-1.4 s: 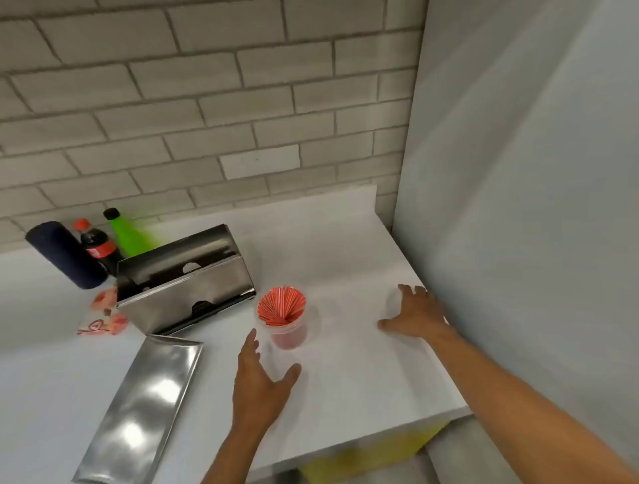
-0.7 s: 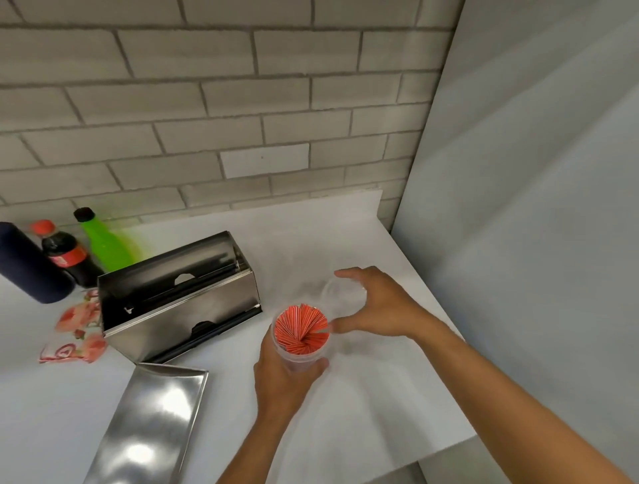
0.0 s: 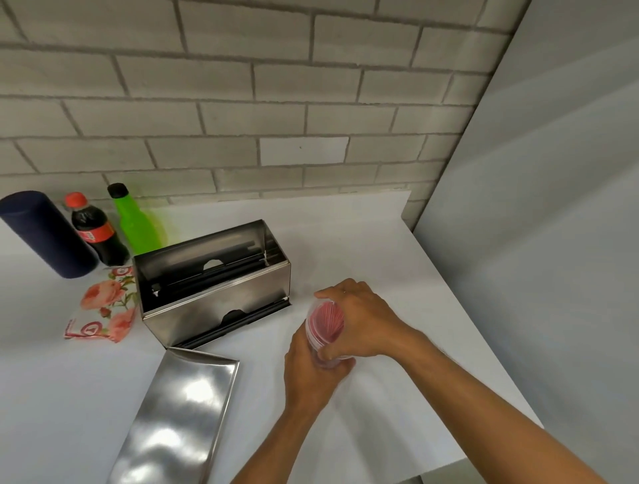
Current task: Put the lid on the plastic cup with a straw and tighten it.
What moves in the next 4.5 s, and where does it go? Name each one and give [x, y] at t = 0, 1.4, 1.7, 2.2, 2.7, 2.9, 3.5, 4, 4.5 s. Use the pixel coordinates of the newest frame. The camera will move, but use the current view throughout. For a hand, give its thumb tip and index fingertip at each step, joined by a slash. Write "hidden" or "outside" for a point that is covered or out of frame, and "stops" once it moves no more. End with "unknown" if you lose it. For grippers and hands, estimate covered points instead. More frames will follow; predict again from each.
left hand: [358, 360]/[320, 323] [362, 359]/[322, 316] [362, 358]/[322, 319] [362, 362]/[322, 319] [365, 366]/[330, 319] stops
right hand: [320, 355]/[315, 288] [349, 369]/[308, 295] [343, 364]/[313, 296] [351, 366]/[316, 299] [335, 363]/[316, 296] [342, 365]/[312, 303] [349, 368]/[309, 311] [336, 365]/[317, 299] [327, 361]/[323, 297]

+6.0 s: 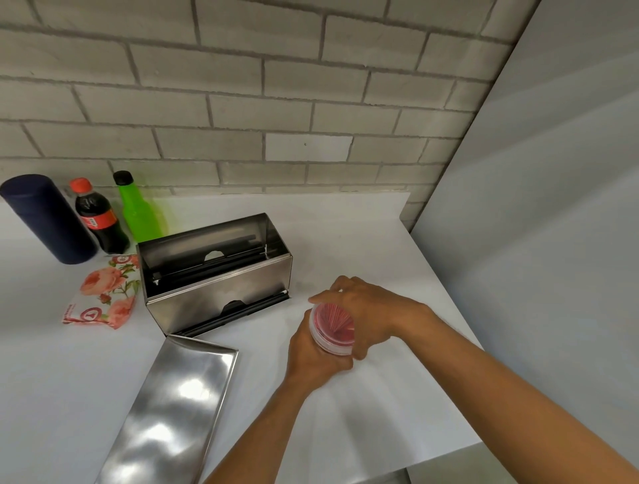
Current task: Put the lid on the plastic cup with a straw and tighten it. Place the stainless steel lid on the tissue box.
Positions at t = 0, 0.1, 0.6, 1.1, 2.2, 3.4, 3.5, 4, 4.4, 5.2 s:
stainless steel lid: [172, 413] [172, 413] [172, 413] [172, 413] [181, 412] [155, 442] [160, 432] [198, 319] [217, 262] [208, 246]
left hand: [359, 363]/[330, 312] [359, 364]/[330, 313] [355, 365]/[328, 318] [352, 364]/[332, 322] [226, 479]/[118, 450] outside/[104, 379] outside/[112, 366] [181, 398]/[136, 255] [182, 328]/[156, 210] [163, 302]/[152, 205]
right hand: [357, 359]/[313, 295] [353, 359]/[315, 296] [332, 353]/[327, 291] [325, 352]/[333, 299] [223, 395]/[225, 339] [213, 459]/[134, 372] [215, 450]/[144, 360] [251, 349]/[200, 263] [268, 286]/[231, 228] [250, 271]/[219, 222]

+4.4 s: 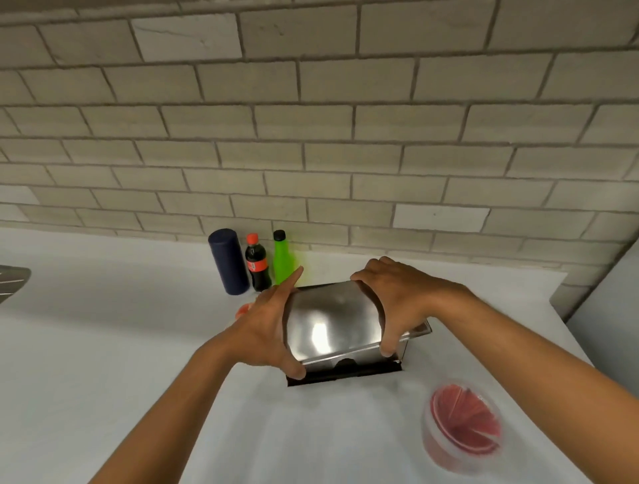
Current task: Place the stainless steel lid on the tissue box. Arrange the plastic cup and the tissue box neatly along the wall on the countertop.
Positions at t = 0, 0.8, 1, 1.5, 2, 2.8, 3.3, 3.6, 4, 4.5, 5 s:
clear plastic cup of red straws: [457, 431] [457, 431] [457, 431] [457, 431] [457, 431] [457, 431] [457, 431] [457, 431] [457, 431] [457, 431] [470, 421]
clear round plastic lid: [466, 418] [466, 418] [466, 418] [466, 418] [466, 418] [466, 418] [466, 418] [466, 418] [466, 418] [466, 418] [476, 406]
stainless steel lid: [341, 319] [335, 302] [334, 304] [333, 306] [338, 306] stops
left hand: [306, 376]/[303, 268] [293, 346]/[299, 262] [292, 348]/[298, 264] [296, 351]/[295, 268] [302, 350]/[301, 267] [299, 352]/[301, 268] [300, 351]/[299, 270] [302, 357]/[308, 272] [402, 401]/[394, 314] [457, 451]/[417, 380] [467, 410]/[462, 385]
right hand: [387, 355]/[357, 289] [369, 334]/[346, 281] [368, 336]/[346, 284] [366, 340]/[347, 289] [372, 341]/[353, 289] [371, 342]/[352, 292] [371, 343]/[350, 290] [374, 345]/[363, 268] [449, 376]/[445, 317] [494, 477]/[520, 422] [494, 431]/[499, 396]

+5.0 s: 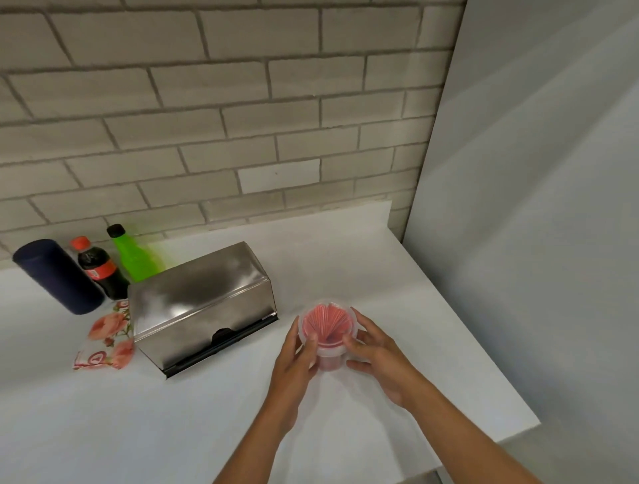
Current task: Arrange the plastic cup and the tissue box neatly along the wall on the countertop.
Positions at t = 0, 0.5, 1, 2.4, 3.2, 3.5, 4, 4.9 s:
clear plastic cup of red straws: [329, 337] [351, 287] [352, 255] [350, 229] stops
clear round plastic lid: [327, 323] [352, 274] [353, 242] [350, 218] stops
stainless steel lid: [198, 288] [198, 288] [198, 288] [198, 288] [198, 288] [198, 288] [197, 285] [234, 251]
stainless steel tissue box: [207, 316] [207, 316] [207, 316] [207, 316] [207, 316] [207, 316] [210, 316] [241, 281]
left hand: [317, 329]/[314, 312] [349, 276]/[342, 266] [347, 243]/[343, 236] [349, 216]/[343, 213] [301, 217]/[263, 200] [244, 275]/[185, 240] [199, 345]/[146, 287] [227, 297]/[197, 245]
right hand: [338, 336]/[343, 309] [364, 281]/[362, 264] [365, 249]/[361, 236] [360, 222]/[360, 212] [326, 228]/[328, 194] [282, 276]/[272, 223] [238, 316]/[225, 249] [264, 281]/[264, 227]

